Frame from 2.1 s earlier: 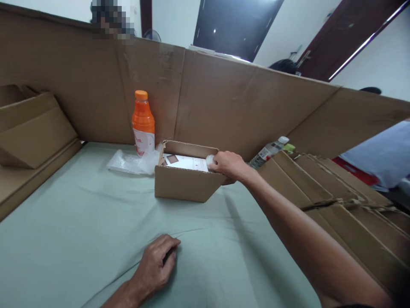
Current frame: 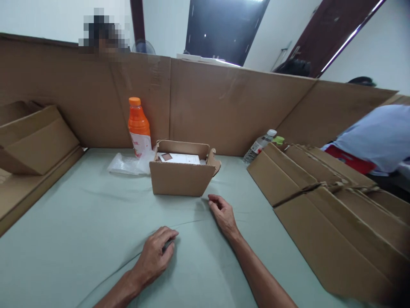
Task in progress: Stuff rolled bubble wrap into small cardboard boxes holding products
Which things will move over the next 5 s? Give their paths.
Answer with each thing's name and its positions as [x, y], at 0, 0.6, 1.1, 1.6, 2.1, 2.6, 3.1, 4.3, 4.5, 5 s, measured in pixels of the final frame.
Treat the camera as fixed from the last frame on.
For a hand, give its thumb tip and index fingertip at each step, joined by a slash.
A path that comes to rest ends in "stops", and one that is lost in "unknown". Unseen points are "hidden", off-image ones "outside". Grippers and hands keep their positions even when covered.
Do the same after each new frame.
cardboard box holding a white carton: [183, 172] [184, 172] [165, 223] [180, 209] [47, 211] [10, 199] outside stops
small bubble wrap roll: [202, 162] [206, 163] [197, 200] [192, 195] [66, 175] hidden hidden hidden hidden hidden
left hand: [171, 242]/[178, 237] [166, 187]/[162, 175] [122, 274]/[115, 244] [136, 261]/[123, 204] outside unknown
right hand: [210, 199]/[208, 196] [205, 187]/[206, 178] [200, 235]/[200, 215] [194, 232]/[199, 220] [111, 217]/[116, 192] [120, 226]/[114, 216] [118, 229]/[109, 229] [156, 231]/[149, 239] [159, 211]/[151, 213] [166, 194]/[159, 182]

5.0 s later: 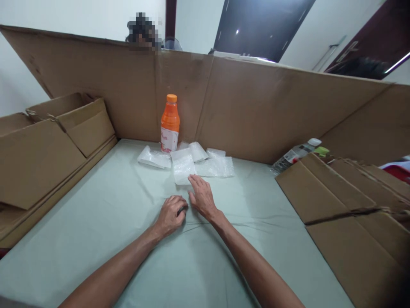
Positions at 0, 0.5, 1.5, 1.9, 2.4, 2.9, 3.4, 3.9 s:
bubble wrap sheet: [184, 169] [220, 196] [199, 221] [199, 224] [218, 222] [199, 229] [190, 228] [187, 228]
left hand: [182, 211]/[189, 208] [181, 210]/[187, 206] [187, 213]/[189, 210] [188, 216]/[178, 197] [192, 217]/[192, 217] [181, 211]/[180, 210] [179, 214]/[176, 210] [187, 220]/[186, 217]
right hand: [191, 192]/[185, 179] [239, 211]/[239, 202] [187, 274]/[182, 265] [191, 288]/[194, 278] [255, 228]/[251, 221] [222, 228]/[225, 201] [202, 243]/[214, 219] [203, 242]/[200, 217]

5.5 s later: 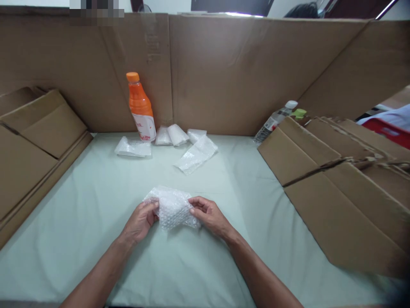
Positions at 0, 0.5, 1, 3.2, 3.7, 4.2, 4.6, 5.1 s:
bubble wrap sheet: [174, 209] [171, 210] [171, 212] [165, 220] [168, 234] [181, 246] [180, 245] [178, 244]
cardboard box holding white and purple packs: [337, 214] [337, 214] [337, 214] [346, 215] [293, 204] [188, 158] stops
left hand: [162, 202]/[163, 202] [165, 209]/[161, 213] [166, 212]/[167, 207] [151, 199]/[152, 195] [153, 214]/[157, 211] [166, 228]/[168, 228] [166, 223]/[168, 223] [165, 216]/[167, 215]
right hand: [190, 209]/[186, 203] [188, 214]/[182, 200] [187, 218]/[180, 203] [363, 194]/[383, 191] [291, 192]/[291, 189] [183, 162]/[182, 168] [191, 183]/[182, 181] [186, 214]/[180, 204]

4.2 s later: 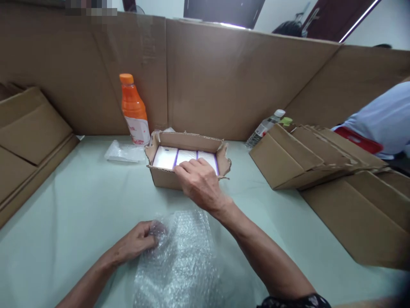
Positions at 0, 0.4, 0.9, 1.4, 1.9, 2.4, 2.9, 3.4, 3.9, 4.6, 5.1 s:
bubble wrap sheet: [179, 259] [178, 259] [175, 257] [172, 256] [169, 258] [170, 258] [171, 260] [172, 261] stops
left hand: [163, 240]/[164, 240] [163, 236]/[165, 234] [161, 227]/[163, 225] [157, 223]/[159, 217] [156, 222]/[159, 219] [157, 222]/[159, 219] [159, 222]/[160, 220] stops
right hand: [182, 170]/[180, 176] [190, 193]/[181, 190] [182, 222]/[176, 212] [184, 223]/[178, 213] [182, 226]/[174, 217] [187, 224]/[180, 216] [186, 225]/[179, 216] stops

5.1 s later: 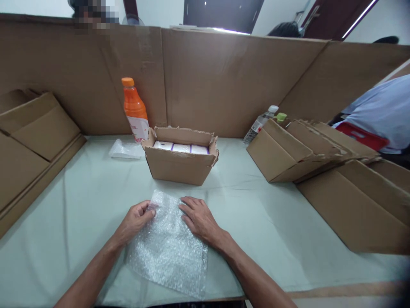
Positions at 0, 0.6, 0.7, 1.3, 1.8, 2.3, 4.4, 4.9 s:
bubble wrap sheet: [169, 246] [175, 245] [183, 245] [196, 245] [190, 213] [184, 213] [185, 147] [181, 145]
left hand: [159, 209]/[161, 207] [173, 220]/[174, 209] [186, 233]/[187, 211] [182, 241]/[188, 228] [168, 243]/[186, 231] [144, 219]/[161, 216] [172, 137]/[166, 141] [155, 158]/[152, 148]
right hand: [184, 215]/[179, 208] [201, 219]/[194, 213] [205, 217]/[195, 211] [206, 219]/[204, 215] [199, 195]/[198, 195] [215, 218]/[219, 220] [195, 139]/[205, 146] [213, 169]/[215, 164]

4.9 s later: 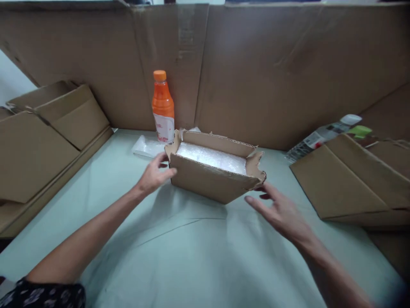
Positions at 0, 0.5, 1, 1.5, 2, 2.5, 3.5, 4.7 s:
bubble wrap sheet: [210, 159] [122, 180] [77, 130] hidden hidden hidden hidden hidden
cardboard box holding white and purple packs: [211, 171] [127, 190] [105, 137] stops
cardboard box holding red snack packets: [340, 180] [340, 180] [340, 180] [340, 180] [340, 180] [310, 199] hidden [159, 176]
folded bubble wrap strip: hidden [202, 160] [202, 160] [202, 160] [202, 160] [202, 160] [202, 160] [226, 205]
left hand: [177, 170]/[174, 156] [94, 233]/[85, 217] [106, 170]/[86, 159] unknown
right hand: [248, 195]/[249, 187] [165, 188]/[168, 186] [123, 171]/[120, 158] [122, 185]/[122, 179] [336, 171]/[343, 157] [306, 214]/[309, 220] [217, 178]/[215, 172] [243, 236]/[235, 232]

